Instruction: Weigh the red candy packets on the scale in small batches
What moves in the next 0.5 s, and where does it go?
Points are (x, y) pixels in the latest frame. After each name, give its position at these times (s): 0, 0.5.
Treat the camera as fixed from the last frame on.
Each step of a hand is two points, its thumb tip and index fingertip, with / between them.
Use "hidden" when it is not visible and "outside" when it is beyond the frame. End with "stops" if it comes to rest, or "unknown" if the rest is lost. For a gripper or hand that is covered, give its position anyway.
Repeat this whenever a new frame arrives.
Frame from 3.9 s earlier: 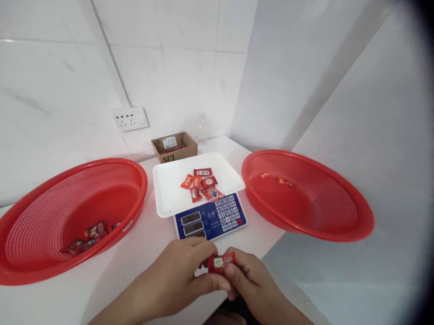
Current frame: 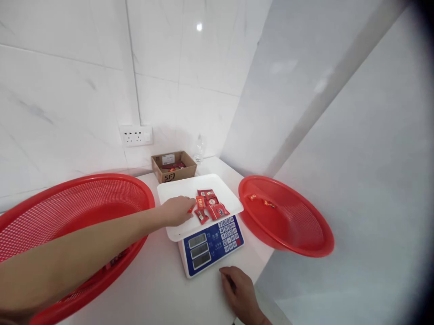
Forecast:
left hand: (191, 215)/(193, 211) (200, 222)/(198, 213)

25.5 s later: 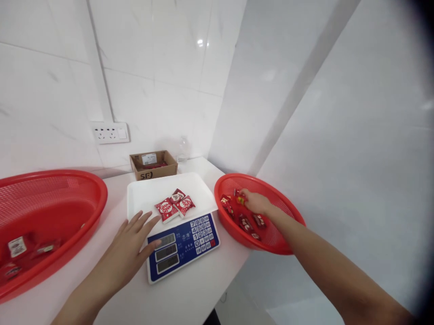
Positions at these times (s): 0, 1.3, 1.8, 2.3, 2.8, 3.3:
red and yellow candy packet: (240, 197) (188, 194) (188, 194) (188, 194) (195, 190) (255, 206)
left hand: (157, 238)/(160, 217) (134, 222)/(137, 205) (142, 223)/(145, 208) (146, 226)/(147, 211) (148, 227)/(149, 211) (151, 230)/(152, 212)
right hand: (246, 201)/(239, 193) (239, 207)/(235, 200) unknown

